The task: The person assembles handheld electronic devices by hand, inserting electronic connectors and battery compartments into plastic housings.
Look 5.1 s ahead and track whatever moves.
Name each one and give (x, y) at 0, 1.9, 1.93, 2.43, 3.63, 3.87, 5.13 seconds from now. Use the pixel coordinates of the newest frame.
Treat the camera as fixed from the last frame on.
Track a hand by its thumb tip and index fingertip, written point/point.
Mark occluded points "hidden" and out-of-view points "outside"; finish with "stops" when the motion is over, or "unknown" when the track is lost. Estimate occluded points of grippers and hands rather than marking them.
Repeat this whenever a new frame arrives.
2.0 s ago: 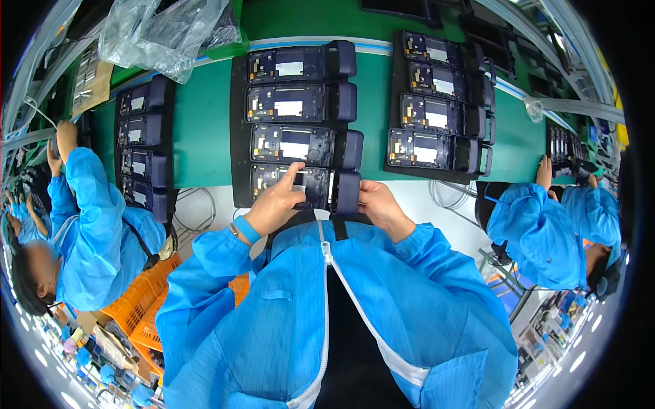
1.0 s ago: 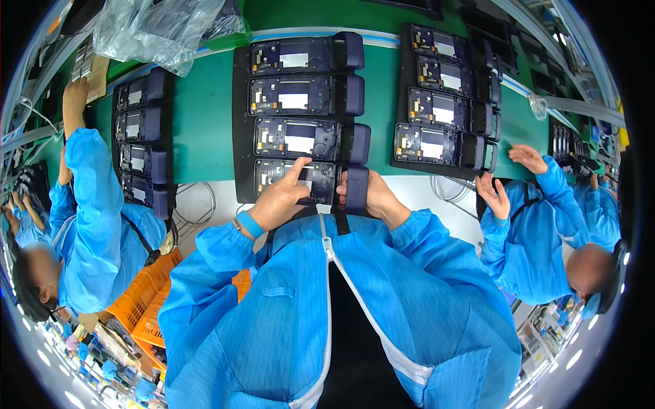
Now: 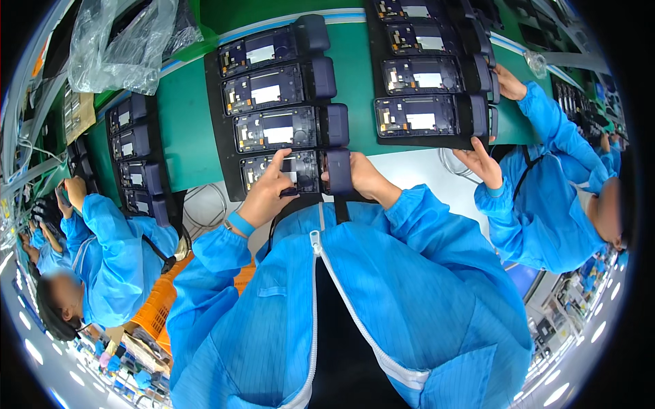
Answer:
black tray of four device housings: (278, 110) (286, 108) (283, 109) (355, 87) (388, 71) (390, 74) (392, 54)
bunch of thin dark plastic strips: hidden (203, 110) (202, 109) (245, 75) (298, 46) (303, 50) hidden
left hand: (297, 196)/(289, 192) (218, 113)/(213, 116) (217, 113)/(212, 115) (267, 77)/(261, 74) (312, 50)/(307, 44) (317, 56)/(311, 51) (166, 217)/(164, 216)
right hand: (324, 171)/(324, 165) (347, 182)/(351, 154) (347, 182)/(352, 154) (412, 169)/(415, 149) (447, 142)/(453, 140) (453, 144)/(457, 142) (190, 127)/(189, 124)

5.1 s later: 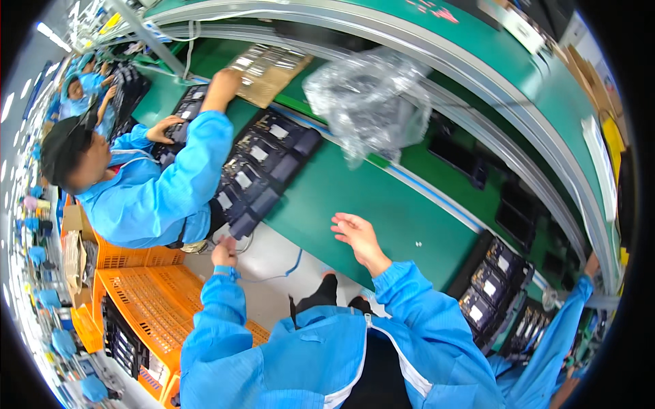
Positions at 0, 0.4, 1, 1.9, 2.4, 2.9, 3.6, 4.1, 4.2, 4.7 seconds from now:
black tray of four device housings: (256, 169) (260, 166) (307, 214) (381, 248) stops
bunch of thin dark plastic strips: hidden (226, 224) (283, 276) (374, 252) (386, 241) (392, 235) (401, 214) hidden hidden hidden
thin dark plastic strip: hidden hidden hidden hidden (411, 252) (417, 241) (448, 216) hidden hidden hidden
left hand: (224, 238)/(222, 234) (237, 224)/(238, 226) (296, 280)/(298, 284) (392, 260)/(398, 255) (403, 253)/(408, 251) (408, 247)/(408, 244) (395, 217)/(407, 193) (397, 221)/(409, 199) (397, 220)/(410, 199) unknown
right hand: (341, 225)/(338, 217) (311, 205)/(310, 201) (349, 231)/(343, 226) (432, 263)/(433, 251) (422, 249)/(419, 244) (422, 241)/(420, 239) (453, 211)/(448, 212) (441, 211)/(436, 209) (434, 212)/(430, 208) (427, 208)/(428, 206)

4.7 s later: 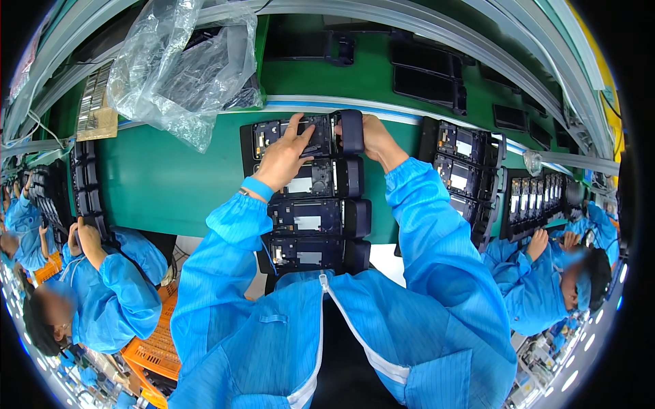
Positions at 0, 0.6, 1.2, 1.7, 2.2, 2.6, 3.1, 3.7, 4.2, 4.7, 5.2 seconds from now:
thin dark plastic strip: hidden hidden hidden hidden hidden hidden hidden (357, 115) (365, 119) (373, 123) (380, 128)
right hand: (337, 127)/(338, 124) (335, 129)/(338, 123) (335, 121)/(332, 118) (336, 118)/(336, 120) (333, 126)/(334, 122) (334, 128)/(333, 127) (340, 128)/(336, 124) (345, 123)/(342, 118) (332, 120)/(332, 117) (335, 118)/(332, 116) (382, 117)/(375, 116)

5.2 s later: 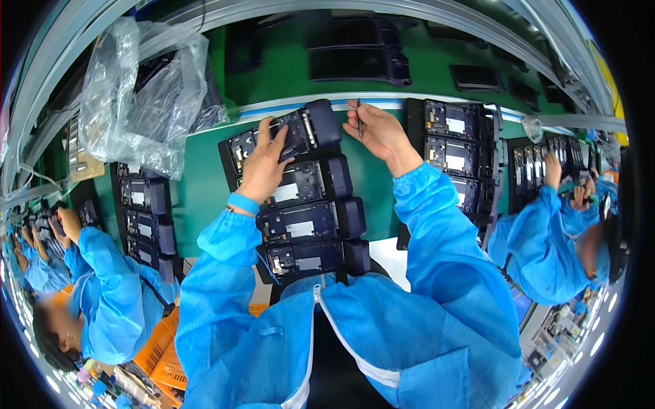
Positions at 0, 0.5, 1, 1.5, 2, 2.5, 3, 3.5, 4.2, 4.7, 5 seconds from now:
bunch of thin dark plastic strips: hidden hidden hidden hidden hidden hidden hidden (307, 190) (302, 209) (310, 207) (292, 192)
thin dark plastic strip: (359, 119) (364, 119) (356, 120) (336, 106) hidden hidden hidden hidden hidden hidden hidden
thin dark plastic strip: hidden hidden hidden hidden hidden hidden hidden hidden (339, 192) (342, 199) (349, 178)
left hand: (291, 159)/(286, 129) (286, 157)/(283, 126) (288, 158)/(284, 127) (290, 159)/(286, 129) (289, 163)/(287, 131) (292, 163)/(288, 131) (291, 161)/(289, 132) (328, 202)/(334, 200) (317, 198)/(332, 199) (330, 200)/(331, 200) (302, 197)/(294, 172)
right hand: (360, 107)/(351, 107) (371, 106)/(363, 108) (352, 112)/(354, 108) (335, 109)/(335, 109) (319, 121)/(317, 119) (309, 127)/(314, 120) (331, 119)/(326, 118) (318, 179)/(314, 176) (354, 175)/(351, 174) (355, 178)/(354, 175) (353, 161)/(351, 165)

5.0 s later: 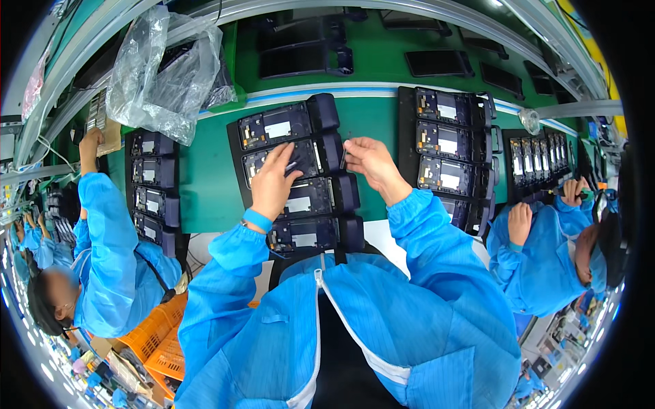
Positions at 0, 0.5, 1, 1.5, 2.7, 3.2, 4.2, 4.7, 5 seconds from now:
bunch of thin dark plastic strips: (291, 166) hidden hidden hidden (293, 195) (311, 199) hidden hidden hidden
thin dark plastic strip: (344, 156) (350, 139) hidden hidden hidden hidden hidden hidden hidden
thin dark plastic strip: hidden hidden hidden hidden (326, 193) (335, 200) (355, 183) hidden hidden
left hand: (300, 171)/(292, 147) (299, 181)/(303, 151) (299, 179)/(302, 152) (300, 182)/(305, 154) (319, 198)/(333, 192) (333, 206)/(342, 204) (303, 210)/(312, 184) stops
right hand: (347, 140)/(346, 145) (352, 130)/(347, 134) (335, 147)/(328, 146) (319, 147)/(321, 146) (339, 172)/(336, 164) (345, 188)/(342, 182) (358, 176)/(358, 179) (340, 185)/(336, 181) (332, 187)/(334, 185)

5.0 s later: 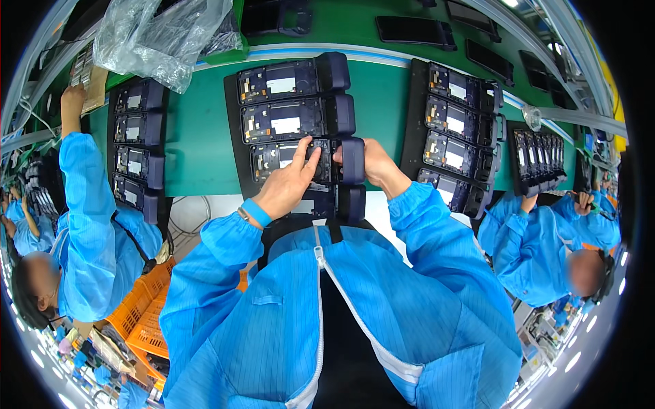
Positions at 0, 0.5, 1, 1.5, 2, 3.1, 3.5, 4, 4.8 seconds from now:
bunch of thin dark plastic strips: hidden hidden hidden (311, 205) (296, 192) hidden hidden hidden hidden
thin dark plastic strip: hidden hidden hidden hidden (332, 172) (375, 187) (371, 187) hidden hidden
left hand: (298, 178)/(316, 149) (298, 179)/(318, 148) (318, 185)/(325, 165) (315, 170)/(326, 170) (286, 160)/(292, 156) (308, 227)/(307, 194) (305, 219)/(313, 189) (308, 222)/(310, 190) (304, 220)/(303, 191)
right hand: (336, 152)/(337, 151) (337, 153)/(337, 146) (359, 157)/(355, 137) (349, 170)/(339, 157) (351, 184)/(348, 180) (376, 187)/(373, 188) (372, 187)/(369, 189) (355, 203)/(350, 200) (336, 203)/(335, 193)

